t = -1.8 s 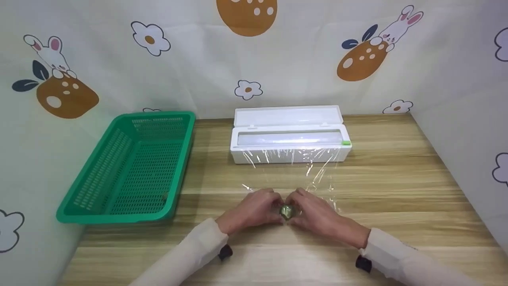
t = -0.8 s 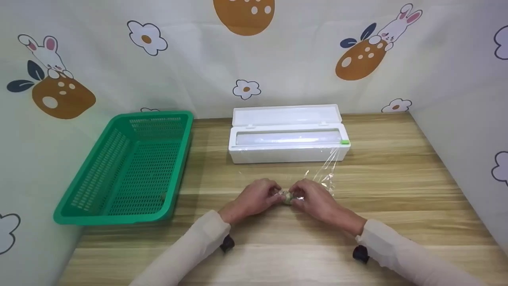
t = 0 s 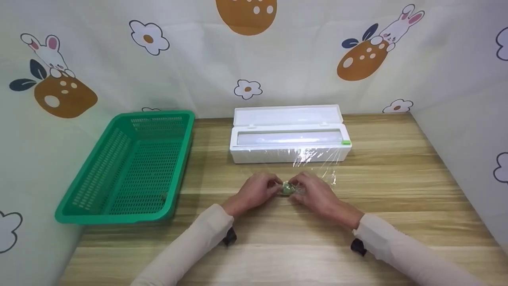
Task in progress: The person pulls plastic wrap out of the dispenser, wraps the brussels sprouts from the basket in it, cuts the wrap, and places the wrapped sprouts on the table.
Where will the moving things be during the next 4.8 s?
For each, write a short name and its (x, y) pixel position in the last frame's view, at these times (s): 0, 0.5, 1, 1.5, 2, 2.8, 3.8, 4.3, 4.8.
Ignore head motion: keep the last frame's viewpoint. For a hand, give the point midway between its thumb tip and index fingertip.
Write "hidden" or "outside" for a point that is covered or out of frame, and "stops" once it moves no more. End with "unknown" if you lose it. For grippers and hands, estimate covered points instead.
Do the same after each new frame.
green brussels sprout: (287, 188) (288, 184) (288, 182) (287, 177) (285, 174) (288, 184) stops
left hand: (279, 189) (280, 188) (280, 182) (278, 179) (276, 176) (264, 184) (273, 188) (259, 172) (232, 152)
right hand: (287, 193) (288, 187) (290, 185) (288, 179) (292, 178) (313, 177) (349, 141) stops

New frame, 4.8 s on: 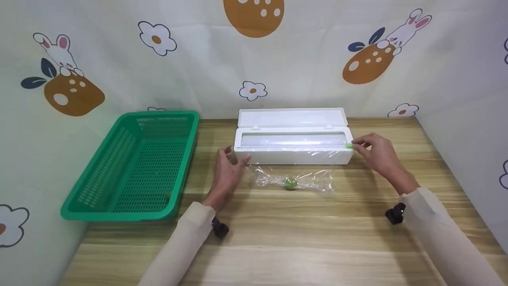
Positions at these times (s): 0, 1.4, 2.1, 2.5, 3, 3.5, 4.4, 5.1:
left hand: (236, 153) (244, 152) (243, 148) (301, 169) (335, 186) (335, 191) (338, 190) unknown
right hand: (350, 147) (349, 148) (350, 148) (350, 148) (350, 148) (349, 149) (345, 148) (340, 147)

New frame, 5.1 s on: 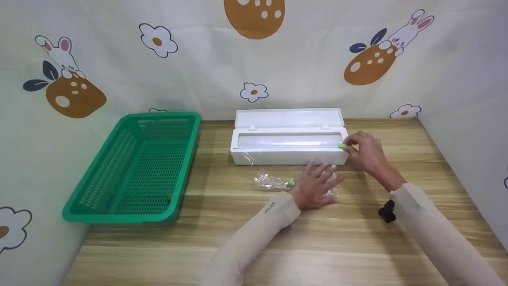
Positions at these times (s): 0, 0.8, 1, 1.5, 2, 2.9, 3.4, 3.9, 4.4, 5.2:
green slide cutter on the dispenser: (341, 146) (333, 146) (296, 147) (260, 147) (257, 147) (257, 146) (256, 148) (254, 147) (227, 146) (229, 148)
right hand: (342, 148) (327, 149) (295, 149) (257, 149) (255, 150) (265, 147) (253, 149) (249, 149) (224, 151) (278, 167)

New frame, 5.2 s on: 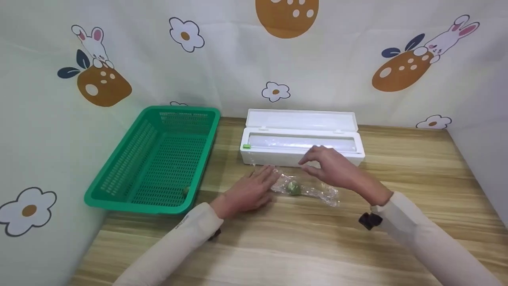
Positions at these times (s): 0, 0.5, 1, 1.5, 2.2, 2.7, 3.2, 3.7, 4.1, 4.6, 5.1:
left hand: (274, 186) (285, 190) (285, 193) (286, 192) (286, 188) (283, 189) (288, 181) (291, 182) (292, 184) stops
right hand: (297, 170) (297, 192) (293, 192) (295, 188) (299, 187) (302, 186) (299, 191) (301, 188) stops

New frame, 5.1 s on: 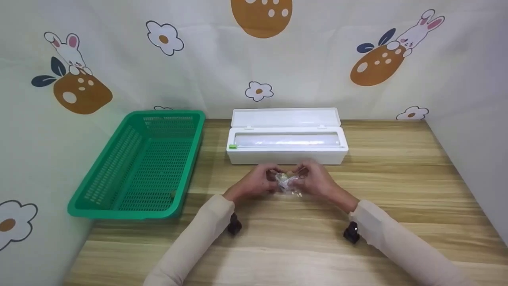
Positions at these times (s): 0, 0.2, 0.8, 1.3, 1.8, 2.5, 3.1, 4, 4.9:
sheet of clear plastic wrap: (287, 183) (286, 180) (283, 173) (284, 171) (279, 172) (282, 171) (284, 170) (285, 169) (286, 173)
left hand: (281, 183) (283, 179) (275, 175) (283, 175) (276, 170) (277, 168) (279, 172) (281, 171) (279, 175)
right hand: (289, 182) (287, 183) (284, 177) (286, 174) (281, 177) (283, 171) (285, 174) (283, 174) (287, 173)

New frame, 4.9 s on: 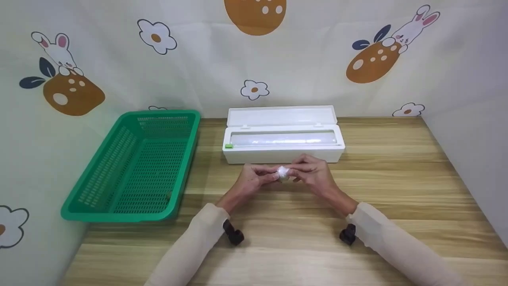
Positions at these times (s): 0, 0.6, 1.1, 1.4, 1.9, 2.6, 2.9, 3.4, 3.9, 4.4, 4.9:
green brussels sprout: (283, 172) (284, 173) (284, 174) (283, 177) (283, 176) (283, 177) (284, 178) (283, 175) (287, 166) (292, 166) (306, 166)
sheet of clear plastic wrap: (283, 172) (284, 171) (284, 173) (283, 177) (283, 176) (283, 177) (284, 178) (283, 175) (287, 165) (290, 166) (304, 166)
left hand: (276, 174) (277, 172) (280, 173) (280, 177) (285, 181) (284, 178) (284, 175) (280, 171) (279, 165) (282, 167) (296, 169)
right hand: (284, 173) (282, 175) (282, 175) (280, 181) (280, 180) (283, 180) (283, 178) (282, 174) (285, 171) (292, 169) (305, 168)

